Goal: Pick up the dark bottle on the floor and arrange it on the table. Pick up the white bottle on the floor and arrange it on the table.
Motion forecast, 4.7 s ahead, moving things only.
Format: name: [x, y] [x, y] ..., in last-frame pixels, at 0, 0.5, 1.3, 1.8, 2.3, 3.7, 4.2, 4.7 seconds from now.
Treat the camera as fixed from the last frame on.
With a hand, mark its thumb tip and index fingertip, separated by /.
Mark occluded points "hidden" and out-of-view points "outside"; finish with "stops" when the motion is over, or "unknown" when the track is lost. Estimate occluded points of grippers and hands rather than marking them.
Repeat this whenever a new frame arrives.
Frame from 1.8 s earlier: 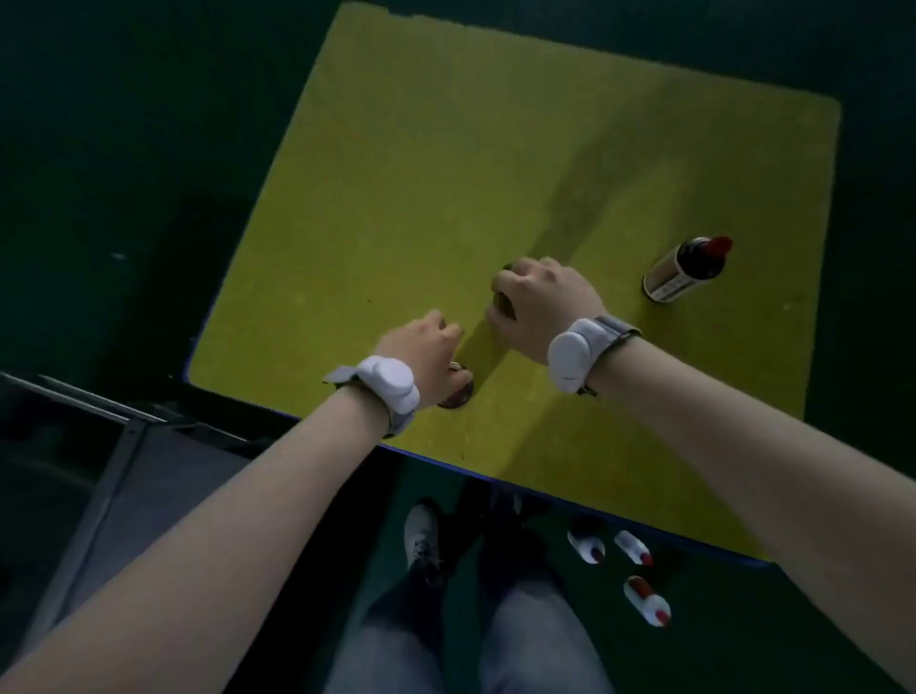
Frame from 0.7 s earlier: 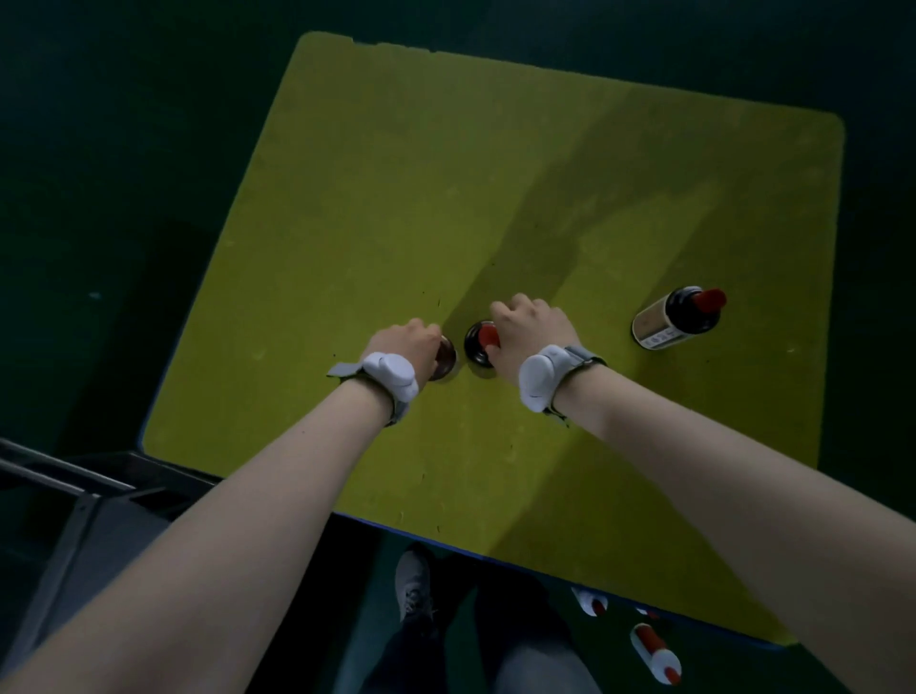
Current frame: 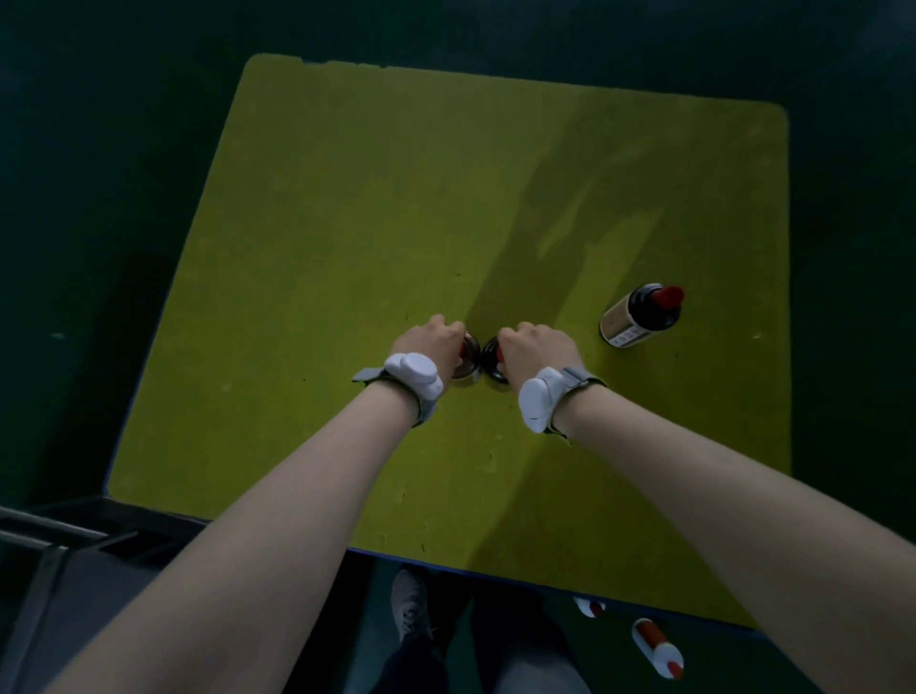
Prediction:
brown bottle with amber label: [464, 356] [478, 365] hidden hidden hidden [471, 378] stops
dark bottle with black label: [497, 359] [515, 365] stops
dark bottle with white label: [638, 315] [638, 315] [625, 326] [568, 372] [559, 372] [570, 383] stops
left hand: [448, 346]/[448, 338] [472, 357]/[469, 344] [507, 374]/[500, 352] [529, 380]/[512, 354] [506, 390]/[492, 374] outside/[535, 652] outside outside/[644, 680]
right hand: [505, 345]/[510, 345] [542, 352]/[538, 348] [665, 319]/[664, 315] [596, 356]/[595, 357] [580, 358]/[580, 357] outside/[621, 682] outside outside

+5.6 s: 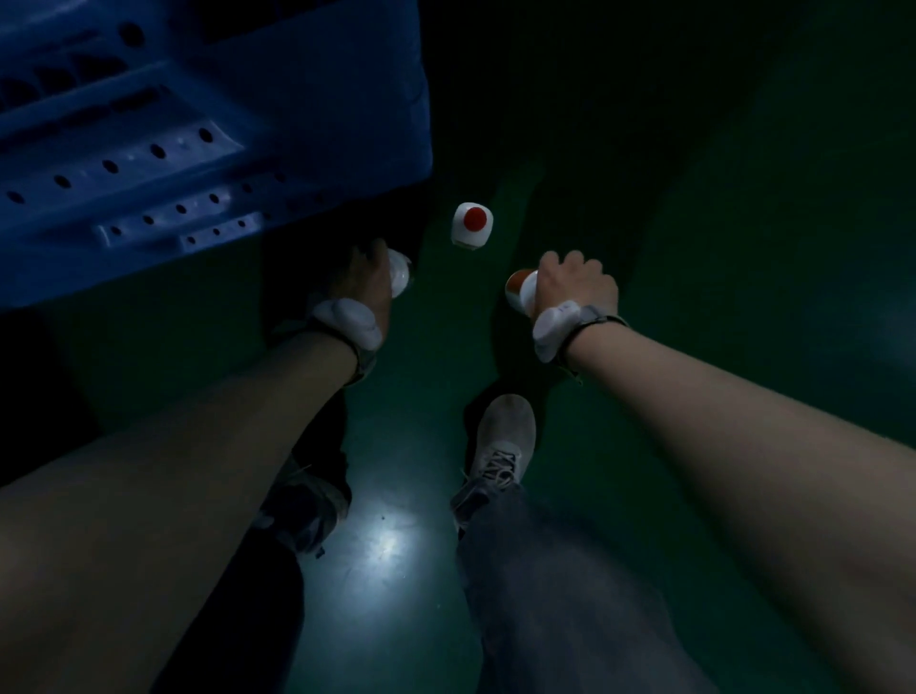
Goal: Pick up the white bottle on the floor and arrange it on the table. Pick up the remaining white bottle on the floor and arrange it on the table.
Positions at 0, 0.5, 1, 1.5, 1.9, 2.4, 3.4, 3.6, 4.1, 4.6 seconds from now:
white bottle with orange label: [525, 291] [524, 294] [489, 290] hidden hidden hidden hidden hidden hidden hidden
right hand: [546, 312]/[556, 274] [543, 350]/[554, 290] [509, 280]/[518, 251] unknown

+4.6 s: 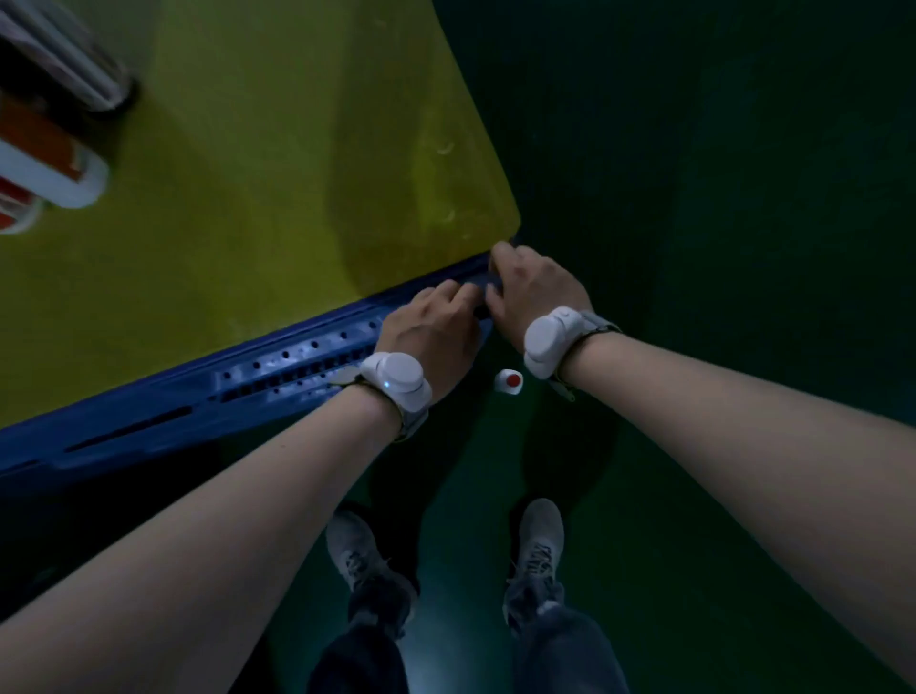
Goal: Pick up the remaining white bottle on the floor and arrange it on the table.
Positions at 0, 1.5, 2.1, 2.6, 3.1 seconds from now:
small square white bottle: [508, 382] [508, 400] [317, 355] [123, 195] [121, 120]
left hand: [476, 319]/[473, 306] [456, 407]/[449, 391] [220, 282]/[218, 280] outside outside
right hand: [489, 282]/[499, 270] [522, 410]/[518, 390] [267, 361]/[283, 318] outside/[3, 105] outside/[0, 5]

